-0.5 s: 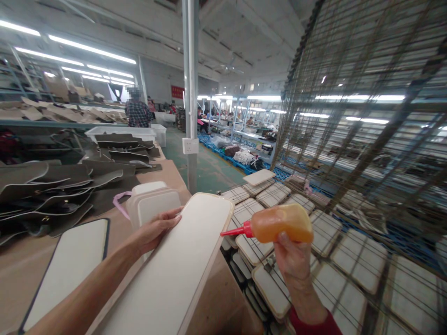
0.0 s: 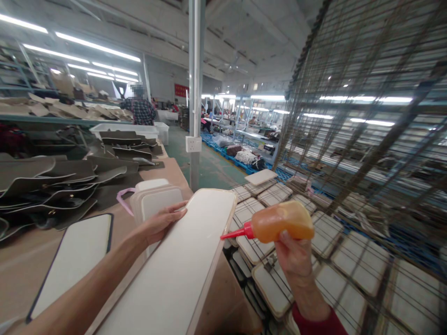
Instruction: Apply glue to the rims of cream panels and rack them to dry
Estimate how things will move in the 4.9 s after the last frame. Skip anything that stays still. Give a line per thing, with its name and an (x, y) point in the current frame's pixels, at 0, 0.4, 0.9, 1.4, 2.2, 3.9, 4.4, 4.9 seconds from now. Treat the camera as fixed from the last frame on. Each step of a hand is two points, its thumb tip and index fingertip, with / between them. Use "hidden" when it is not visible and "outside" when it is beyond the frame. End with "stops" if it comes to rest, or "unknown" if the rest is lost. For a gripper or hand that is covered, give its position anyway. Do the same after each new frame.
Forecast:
amber glue squeeze bottle with red nozzle: (279, 222) (280, 226) (292, 233) (297, 242) (297, 248) (294, 244) (278, 241) (273, 247)
cream rounded rectangular panel: (183, 261) (185, 261) (193, 253) (200, 244) (200, 232) hidden (206, 197) (221, 206)
left hand: (191, 213)/(194, 203) (194, 210)/(197, 201) (202, 203)/(205, 194) (206, 196)/(207, 189) (200, 190)/(204, 185) unknown
right hand: (280, 228)/(286, 215) (283, 232)/(287, 222) (295, 242)/(296, 232) (302, 252)/(300, 225) (303, 259)/(297, 238) (294, 247)/(306, 238) (285, 239)/(286, 231) (286, 253)/(274, 243)

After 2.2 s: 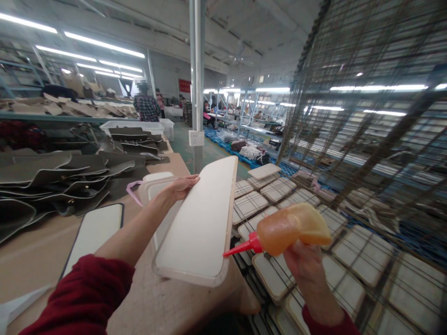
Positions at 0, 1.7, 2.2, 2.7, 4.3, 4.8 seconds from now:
amber glue squeeze bottle with red nozzle: (288, 229) (288, 228) (273, 225) (268, 231) (276, 199) (281, 200)
cream rounded rectangular panel: (202, 219) hidden (208, 189) (222, 196) hidden (157, 237)
right hand: (292, 237)/(289, 221) (287, 230)/(300, 223) (279, 223)/(281, 217) (280, 236)/(270, 228) (278, 202)/(285, 192) (282, 205)/(289, 198)

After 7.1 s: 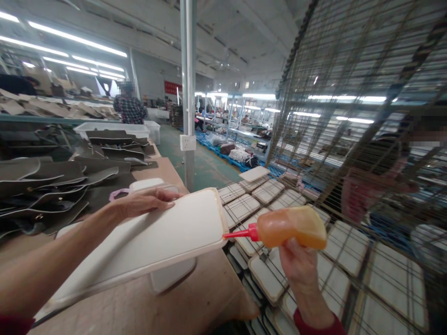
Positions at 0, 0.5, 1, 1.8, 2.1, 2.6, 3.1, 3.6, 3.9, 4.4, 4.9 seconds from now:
amber glue squeeze bottle with red nozzle: (288, 227) (286, 231) (280, 227) (269, 225) (269, 225) (269, 227) (269, 232) (270, 237) (268, 239) (267, 240) (274, 209)
cream rounded rectangular panel: (154, 242) (167, 243) (177, 244) (177, 248) (179, 249) (185, 243) (191, 235) (193, 225) (193, 221) (191, 214) (191, 212)
left hand: (177, 206)/(190, 204) (180, 211)/(192, 203) (185, 213)/(193, 205) (185, 210)/(193, 201) (187, 207)/(194, 199) (192, 199)/(197, 194) (198, 194)/(201, 190) (197, 188)/(199, 185) (197, 185)/(199, 182) (191, 181)/(193, 179) (188, 181)/(187, 177)
right hand: (285, 233)/(295, 218) (282, 235)/(297, 227) (276, 230)/(290, 219) (268, 229)/(279, 216) (267, 231)/(274, 219) (268, 234)/(271, 224) unknown

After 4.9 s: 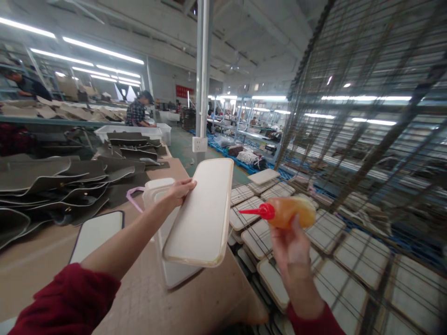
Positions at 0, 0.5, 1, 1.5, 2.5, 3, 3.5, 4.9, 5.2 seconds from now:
amber glue squeeze bottle with red nozzle: (288, 212) (279, 199) (267, 221) (282, 202) (273, 225) (266, 238) (274, 195) (287, 250) (315, 219)
cream rounded rectangular panel: (203, 211) (203, 222) (202, 218) (203, 224) (204, 221) (203, 217) (212, 234) (243, 245) (260, 257)
left hand: (202, 182)/(201, 178) (203, 187)/(202, 181) (202, 186)/(203, 181) (206, 187)/(203, 181) (206, 186)/(204, 181) (202, 184)/(199, 179) (215, 198)/(216, 197) (242, 217)/(246, 204) (260, 222)/(263, 209)
right hand: (294, 211)/(289, 203) (278, 202)/(288, 193) (267, 228)/(275, 210) (281, 204)/(293, 195) (272, 230)/(281, 214) (268, 247)/(273, 229) (273, 198)/(283, 189) (288, 256)/(299, 233) (313, 225)/(326, 211)

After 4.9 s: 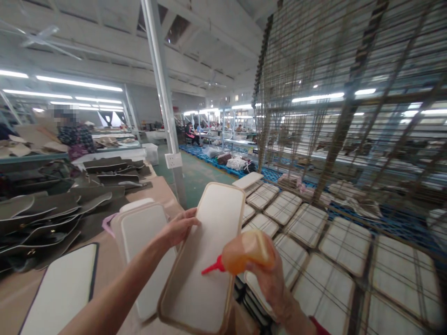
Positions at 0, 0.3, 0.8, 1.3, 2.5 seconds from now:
amber glue squeeze bottle with red nozzle: (246, 252) (268, 216) (290, 218) (288, 208) (276, 205)
cream rounded rectangular panel: (205, 255) (219, 265) (227, 267) (229, 238) (227, 226)
left hand: (203, 226)/(210, 213) (217, 228)/(224, 214) (225, 229)/(230, 216) (224, 213)/(229, 204) (225, 210)/(229, 206)
right hand: (245, 258)/(257, 232) (265, 222)/(279, 206) (289, 226)/(300, 210) (285, 213)/(301, 201) (274, 206)/(283, 201)

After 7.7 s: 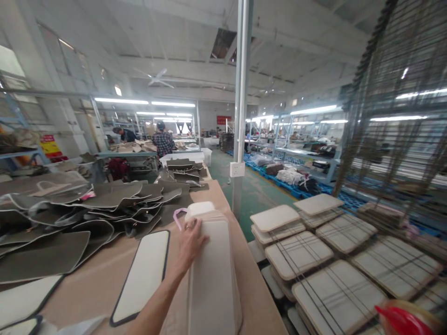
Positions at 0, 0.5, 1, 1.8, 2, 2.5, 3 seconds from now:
amber glue squeeze bottle with red nozzle: hidden (379, 306) outside hidden hidden hidden hidden
cream rounded rectangular panel: (212, 274) (214, 280) outside outside outside outside outside
left hand: (203, 233)/(202, 220) (204, 250)/(199, 235) outside/(323, 330) unknown

